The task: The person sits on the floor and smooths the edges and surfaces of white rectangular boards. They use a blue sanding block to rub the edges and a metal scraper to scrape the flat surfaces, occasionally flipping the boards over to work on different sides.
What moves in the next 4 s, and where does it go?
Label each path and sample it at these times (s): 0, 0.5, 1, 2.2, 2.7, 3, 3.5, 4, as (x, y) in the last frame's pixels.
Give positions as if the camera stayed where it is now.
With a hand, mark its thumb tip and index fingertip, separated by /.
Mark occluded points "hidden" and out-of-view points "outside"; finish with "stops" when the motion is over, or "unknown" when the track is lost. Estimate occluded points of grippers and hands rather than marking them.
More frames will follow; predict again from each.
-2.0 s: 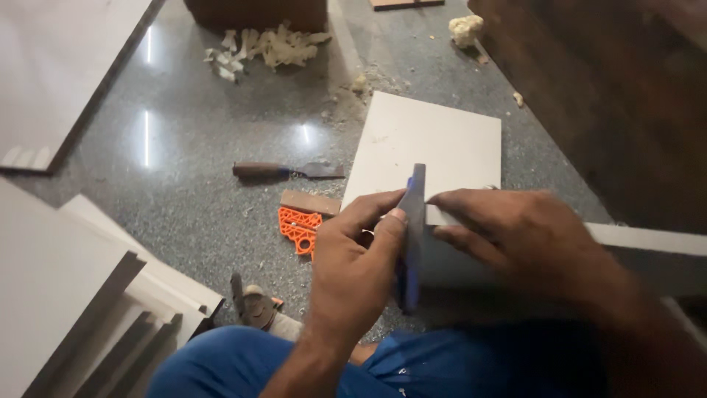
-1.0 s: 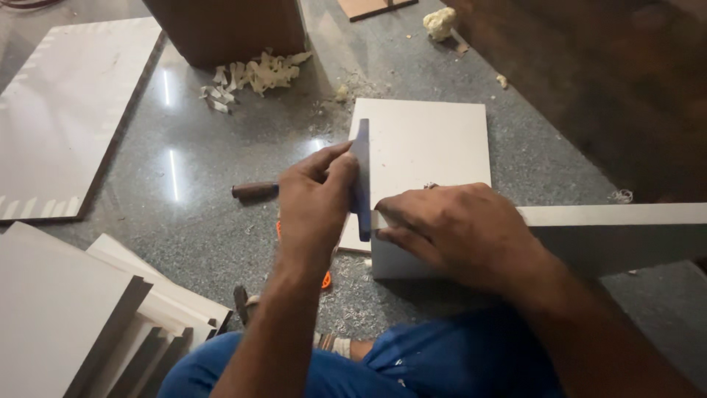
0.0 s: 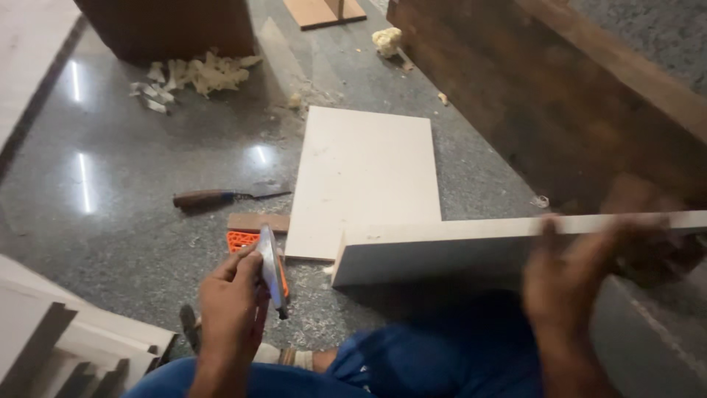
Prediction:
white laminated board: (519, 249) (523, 277) (544, 236) (460, 252) (478, 254) (479, 246) (480, 247) (487, 247)
blue and red hand plane (sanding block): (271, 271) (273, 280) (250, 280) (295, 267) (314, 248) (313, 238) (317, 240) (322, 214)
left hand: (256, 257)/(269, 248) (259, 256)/(271, 245) (229, 259)/(243, 247) (272, 252)/(286, 228) (298, 235)/(309, 223) (296, 231)/(309, 222) (304, 236)/(309, 224) (308, 209)/(311, 201)
right hand: (544, 211)/(625, 203) (544, 252)/(537, 254) (554, 256)/(552, 267) (419, 253)/(435, 218) (338, 237)/(347, 213) (349, 246)/(355, 224) (344, 236)/(347, 211) (347, 231)/(352, 209)

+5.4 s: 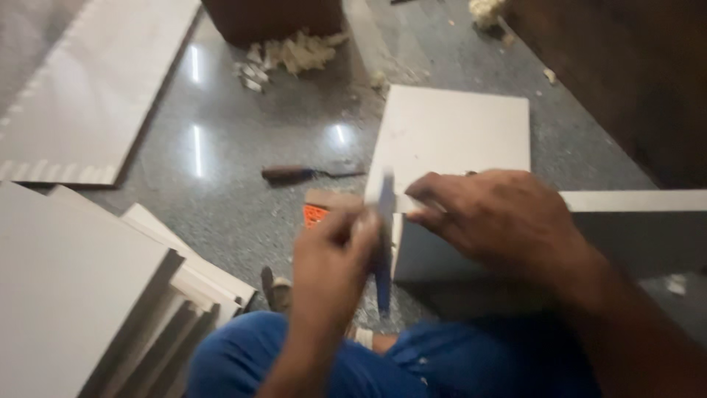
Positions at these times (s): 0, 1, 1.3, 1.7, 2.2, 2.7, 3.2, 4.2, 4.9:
white laminated board: (580, 232) (565, 231) (570, 239) (567, 241) (569, 240) (568, 239) (570, 240) (587, 235) (592, 226)
blue and red hand plane (sanding block): (383, 243) (379, 202) (383, 218) (382, 254) (380, 254) (378, 234) (382, 200) (390, 195) (388, 254)
left hand: (377, 212)/(383, 197) (367, 192)/(373, 183) (373, 211)/(377, 200) (376, 212)/(376, 198) (373, 220)/(376, 202) (372, 218)/(374, 199) (369, 191)/(372, 181) (378, 186)/(382, 180) (377, 207)/(382, 197)

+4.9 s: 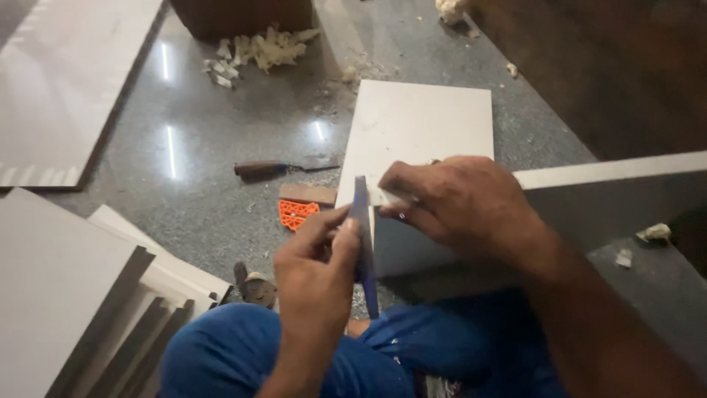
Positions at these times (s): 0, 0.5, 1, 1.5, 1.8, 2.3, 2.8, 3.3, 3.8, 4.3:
blue and red hand plane (sanding block): (365, 245) (364, 201) (362, 197) (362, 208) (365, 202) (364, 202) (365, 236) (374, 237) (367, 219) (370, 192)
left hand: (353, 201)/(358, 192) (357, 170)/(358, 158) (349, 174)/(358, 160) (354, 182)/(362, 172) (358, 183)/(357, 175) (360, 184)/(360, 175) (358, 190)/(359, 184) (366, 196)/(363, 181) (362, 196)/(361, 181) (362, 178)/(364, 170)
right hand: (392, 211)/(395, 183) (391, 207)/(396, 180) (383, 199)/(396, 178) (383, 194)/(391, 172) (387, 194)/(395, 176) (388, 198)/(396, 178) (388, 198)/(397, 176) (391, 198)/(398, 169) (387, 197)/(394, 170) (390, 196)/(400, 170)

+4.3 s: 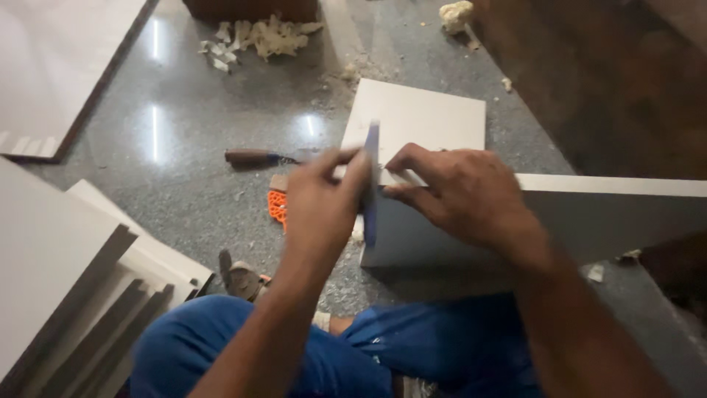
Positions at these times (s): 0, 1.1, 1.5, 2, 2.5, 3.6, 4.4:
white laminated board: (541, 219) (545, 221) (551, 221) (554, 222) (560, 218) (547, 235) (526, 235)
blue and red hand plane (sanding block): (371, 186) (371, 188) (372, 205) (376, 219) (378, 204) (381, 187) (351, 242)
left hand: (365, 171)/(366, 164) (370, 176)/(363, 168) (372, 166)/(371, 158) (370, 176)/(368, 165) (373, 178)/(373, 163) (380, 159)/(380, 151) (363, 247)/(353, 242)
right hand: (390, 192)/(402, 167) (392, 192)/(404, 167) (391, 191)/(403, 166) (396, 192)/(408, 166) (394, 190)/(408, 164) (400, 188)/(413, 164) (393, 174)/(407, 174)

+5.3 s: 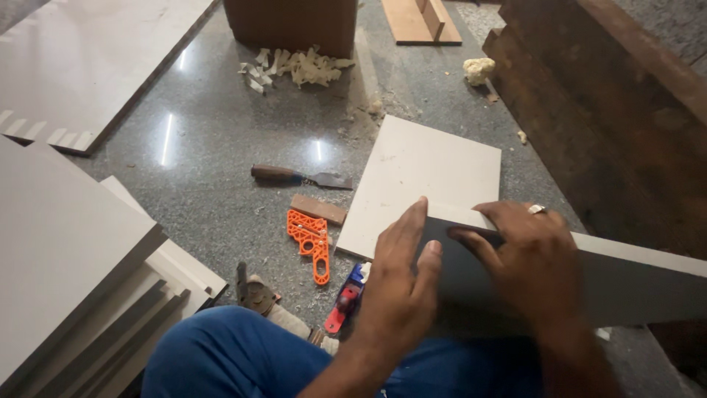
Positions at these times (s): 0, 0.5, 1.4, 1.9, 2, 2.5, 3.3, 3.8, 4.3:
white laminated board: (574, 282) (587, 295) (361, 135) outside outside (61, 220) stops
blue and red hand plane (sanding block): (348, 298) (348, 298) (348, 298) (348, 298) (348, 298) (348, 298) (342, 263) (328, 263) (328, 263)
white laminated board: (422, 186) (422, 186) (422, 186) (422, 186) (422, 186) (441, 196) (437, 193) (440, 184) (435, 193)
wooden-handled metal chisel: (302, 177) (302, 177) (302, 177) (302, 177) (302, 177) (302, 177) (302, 177) (329, 169) (379, 153)
orange plastic tool with wooden block: (310, 232) (310, 232) (310, 232) (317, 226) (318, 225) (324, 219) (322, 214) stops
left hand: (435, 246)/(422, 199) (476, 265)/(488, 209) outside outside outside (368, 264)/(350, 253) (342, 262)/(331, 257) (294, 186)/(296, 171) (370, 195)/(359, 191)
right hand: (455, 237)/(480, 215) (505, 271)/(519, 245) (403, 166)/(414, 134) (111, 208)/(72, 178) (129, 234)/(86, 196) (419, 273)/(424, 234) (410, 276)/(429, 233) (350, 272)/(361, 232) (447, 241)/(485, 213)

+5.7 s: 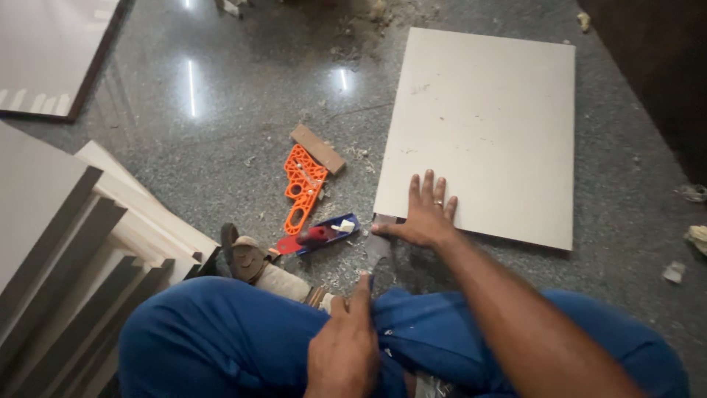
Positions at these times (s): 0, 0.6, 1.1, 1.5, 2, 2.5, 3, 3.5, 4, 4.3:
white laminated board: (482, 133) (482, 133) (480, 122) (481, 124) (485, 117) (486, 116) (488, 114) (483, 123) (484, 121) (484, 115)
wooden-handled metal chisel: (367, 274) (368, 267) (362, 239) (360, 222) (359, 212) (370, 175) (381, 139) (378, 179) (392, 115) (386, 127)
left hand: (365, 319)/(361, 273) (366, 316)/(357, 269) (370, 288)/(354, 245) (370, 272)/(354, 226) (363, 263)/(354, 219) (371, 223)/(365, 183) (381, 179)/(379, 142) (380, 225)/(373, 182) (390, 157)/(386, 118) (380, 168)/(376, 131)
right hand: (375, 232)/(419, 177) (374, 235)/(416, 176) (399, 218)/(411, 162) (382, 194)/(403, 144) (382, 186)/(404, 139) (380, 185)/(405, 141) (383, 185)/(407, 140) (382, 201)/(408, 155) (392, 211)/(407, 166) (398, 203)/(406, 155)

